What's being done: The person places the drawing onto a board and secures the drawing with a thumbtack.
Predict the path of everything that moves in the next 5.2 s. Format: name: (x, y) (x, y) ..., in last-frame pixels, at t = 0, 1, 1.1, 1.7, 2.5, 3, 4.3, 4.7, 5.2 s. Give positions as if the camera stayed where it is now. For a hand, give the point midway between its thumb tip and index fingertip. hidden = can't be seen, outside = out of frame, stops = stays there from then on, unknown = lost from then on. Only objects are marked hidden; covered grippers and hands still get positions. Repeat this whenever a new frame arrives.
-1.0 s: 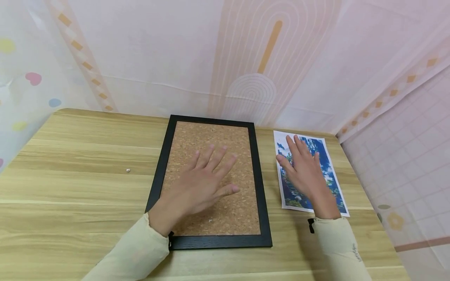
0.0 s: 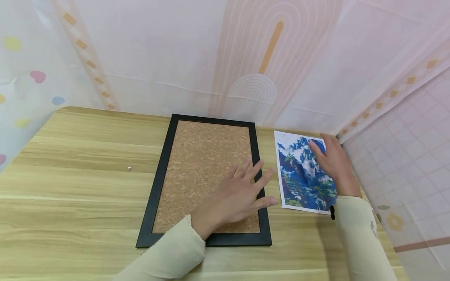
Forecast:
left hand: (265, 183) (288, 186) (289, 187) (287, 183) (279, 196) (277, 200) (280, 202) (284, 201) (278, 193)
right hand: (305, 137) (316, 136) (314, 137) (312, 139) (308, 143) (305, 142) (307, 143) (310, 142) (317, 142)

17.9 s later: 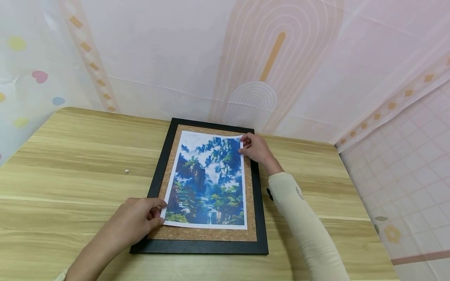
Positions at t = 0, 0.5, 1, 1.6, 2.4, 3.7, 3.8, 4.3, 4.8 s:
small silver thumbtack: (127, 171) (127, 171) (127, 171) (127, 171) (127, 171) (126, 169) (126, 168) (132, 156) (134, 152)
left hand: (157, 214) (158, 203) (147, 186) (128, 165) (125, 169) (118, 166) (119, 164) (123, 157) (125, 151)

